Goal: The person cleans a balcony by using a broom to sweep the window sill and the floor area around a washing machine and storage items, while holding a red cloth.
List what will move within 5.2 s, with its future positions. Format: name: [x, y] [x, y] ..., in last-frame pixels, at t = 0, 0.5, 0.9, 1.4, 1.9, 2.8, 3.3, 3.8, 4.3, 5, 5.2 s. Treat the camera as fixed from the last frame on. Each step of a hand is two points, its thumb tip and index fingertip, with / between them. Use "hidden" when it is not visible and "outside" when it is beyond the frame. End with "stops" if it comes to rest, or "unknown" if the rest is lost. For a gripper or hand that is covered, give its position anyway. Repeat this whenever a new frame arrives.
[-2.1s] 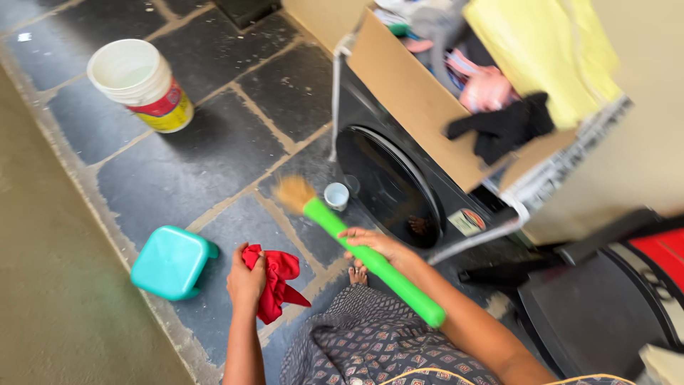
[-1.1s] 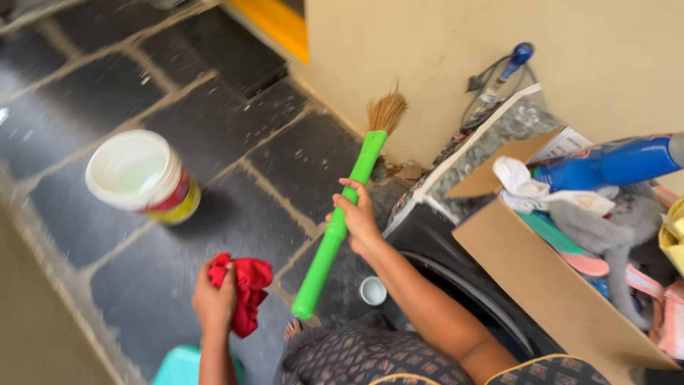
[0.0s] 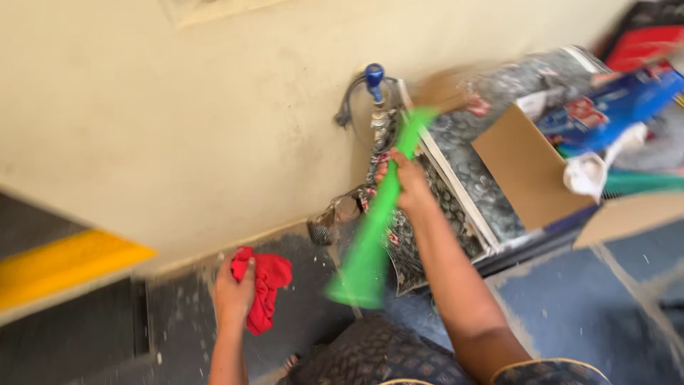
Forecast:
green-handled grass broom: [395, 176] [427, 194] [491, 295] [535, 325] [563, 326] [411, 205] [577, 51] outside [528, 25] outside outside
red cloth: [265, 284] [260, 265] [288, 263] [326, 289] [357, 294] [237, 249] [230, 197] [290, 173] [301, 172] [259, 188] [261, 189]
left hand: [247, 266]/[235, 258] [258, 238]/[254, 228] [290, 237]/[290, 226] [329, 260]/[325, 247] [360, 265]/[355, 252] [238, 222]/[238, 212] [228, 170]/[226, 162] [288, 145]/[285, 138] [302, 147]/[299, 140] [260, 161]/[256, 154] [261, 161]/[258, 155]
right hand: [393, 151]/[392, 153] [402, 222]/[420, 220] [472, 299]/[494, 268] [522, 344]/[543, 312] [547, 341]/[563, 308] [404, 197]/[408, 205] [555, 80]/[586, 38] outside [581, 28]/outside outside outside

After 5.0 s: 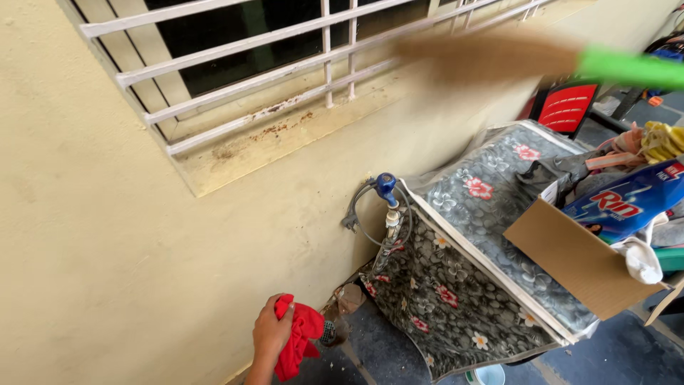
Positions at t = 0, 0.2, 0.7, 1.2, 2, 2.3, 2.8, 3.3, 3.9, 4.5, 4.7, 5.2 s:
green-handled grass broom: [598, 64] [615, 46] [633, 64] [555, 79] [652, 36] [550, 99] [538, 109] [434, 153] [393, 138] [418, 99] [396, 135] [393, 125]
red cloth: [299, 336] [304, 337] [302, 355] [330, 319] [412, 283] [421, 279] [412, 299] [367, 362] outside [360, 355] [360, 354] [335, 376]
left hand: [293, 304]/[284, 296] [296, 305]/[287, 297] [291, 323]/[281, 313] [316, 294]/[304, 286] [399, 255]/[386, 252] [408, 253]/[395, 248] [396, 274]/[383, 270] [346, 338]/[335, 332] [308, 378]/[298, 373] [336, 336]/[326, 334] [334, 336]/[324, 334] [308, 359]/[298, 357]
right hand: [615, 99]/[627, 77] [613, 100]/[627, 81] [625, 122]/[644, 108] [594, 104]/[608, 77] [640, 54]/[651, 40] [570, 111]/[554, 86] [553, 122]/[539, 98] [443, 164]/[426, 139] [406, 156]/[389, 129] [440, 111]/[424, 92] [415, 145]/[391, 123] [430, 132]/[406, 110]

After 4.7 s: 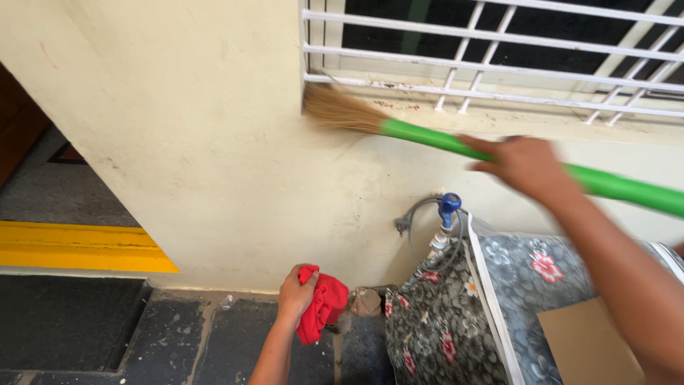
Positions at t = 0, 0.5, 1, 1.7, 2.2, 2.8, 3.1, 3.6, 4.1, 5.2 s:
green-handled grass broom: [470, 148] [471, 135] [491, 135] [540, 125] [541, 86] [437, 122] [422, 134] [422, 163] [425, 334] outside
red cloth: [323, 303] [295, 299] [282, 302] [303, 304] [306, 302] [333, 292] [339, 285] [327, 297] [306, 320] [265, 344]
left hand: [315, 273]/[311, 268] [287, 269]/[283, 265] [276, 270]/[275, 266] [300, 272]/[297, 269] [301, 270]/[300, 266] [326, 260]/[323, 256] [332, 261]/[329, 257] [319, 265]/[316, 263] [301, 289]/[299, 286] [263, 316]/[262, 312]
right hand: [483, 166]/[474, 134] [503, 160]/[492, 128] [526, 168]/[518, 134] [584, 183]/[605, 149] [551, 136]/[571, 101] [448, 152]/[460, 125] [426, 152]/[428, 149] [415, 193]/[428, 174] [419, 370]/[437, 378] outside

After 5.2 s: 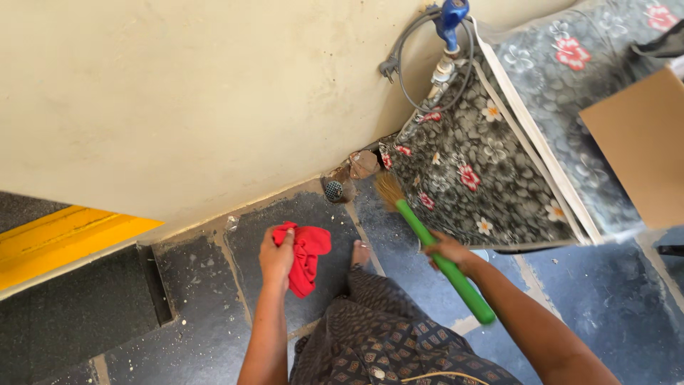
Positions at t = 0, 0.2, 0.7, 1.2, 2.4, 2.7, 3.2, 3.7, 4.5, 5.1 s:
green-handled grass broom: [427, 238] [404, 196] [363, 163] [362, 158] [398, 113] [384, 142] [389, 137] [394, 123] [378, 182] [364, 143]
red cloth: [306, 255] [314, 238] [297, 226] [294, 199] [289, 208] [294, 206] [298, 205] [296, 206] [279, 220] [281, 221]
left hand: [289, 230]/[284, 228] [300, 216]/[295, 213] [287, 202]/[283, 204] [290, 179]/[285, 179] [286, 187]/[282, 188] [291, 186]/[288, 188] [296, 185]/[292, 185] [294, 187]/[290, 186] [278, 197]/[275, 197] [297, 201]/[293, 198]
right hand: [426, 251]/[427, 236] [401, 197]/[398, 193] [355, 154]/[356, 153] [362, 162]/[366, 159] [367, 131]/[375, 128] [374, 146]/[378, 143] [380, 141]/[379, 140] [392, 121]/[389, 123] [373, 197]/[373, 195] [314, 178]/[315, 174]

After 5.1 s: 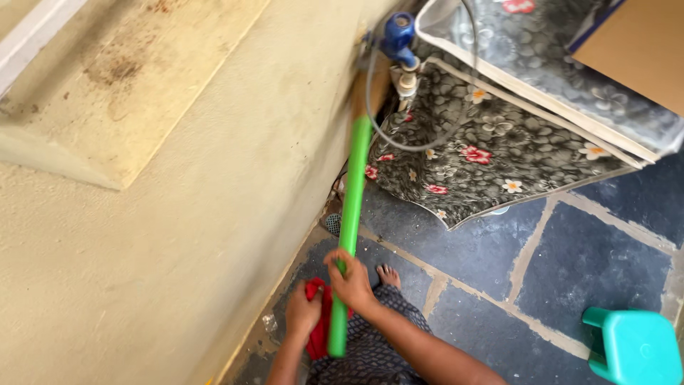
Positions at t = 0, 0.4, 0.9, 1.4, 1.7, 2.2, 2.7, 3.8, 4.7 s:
green-handled grass broom: [354, 192] [329, 247] [391, 281] [409, 282] [434, 254] [469, 257] [450, 314] outside outside
red cloth: [320, 319] [330, 341] [349, 343] [341, 325] [380, 247] [394, 167] [451, 227] [448, 48] [417, 123]
grey power cord with plug: [385, 128] [385, 128] [385, 128] [385, 128] [385, 128] [404, 72] [429, 119] outside outside
left hand: [321, 287]/[314, 284] [324, 309]/[315, 304] [337, 316]/[328, 312] [334, 303]/[331, 296] [377, 207]/[365, 207] [398, 138]/[392, 133] [449, 177]/[460, 192] outside [406, 90]/[422, 93]
right hand: [329, 261]/[328, 257] [308, 274]/[305, 267] [385, 294]/[381, 285] [406, 301]/[410, 284] [431, 265]/[427, 252] [493, 260]/[471, 258] [438, 305]/[444, 298] outside outside

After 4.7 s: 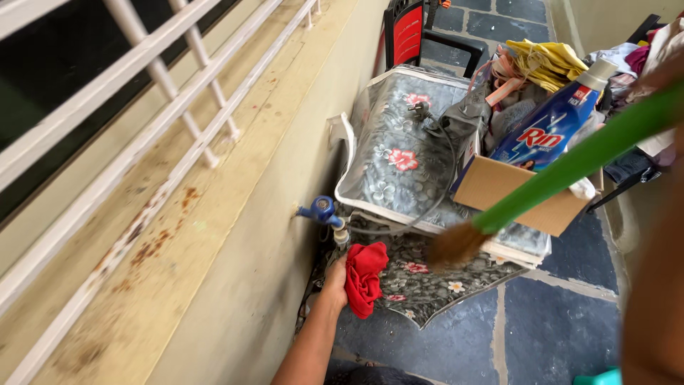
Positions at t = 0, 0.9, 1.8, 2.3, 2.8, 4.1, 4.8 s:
green-handled grass broom: [556, 176] [476, 71] [375, 154] [335, 187] hidden [552, 375] outside
red cloth: [364, 276] [324, 333] outside outside outside outside outside
left hand: [349, 251]/[361, 250] [304, 311]/[315, 306] [299, 362]/[302, 366] [287, 383]/[290, 384] [283, 382]/outside outside outside
right hand: [594, 84]/[598, 80] [467, 48]/[470, 54] [375, 114]/[380, 128] [334, 138]/[340, 148] unknown

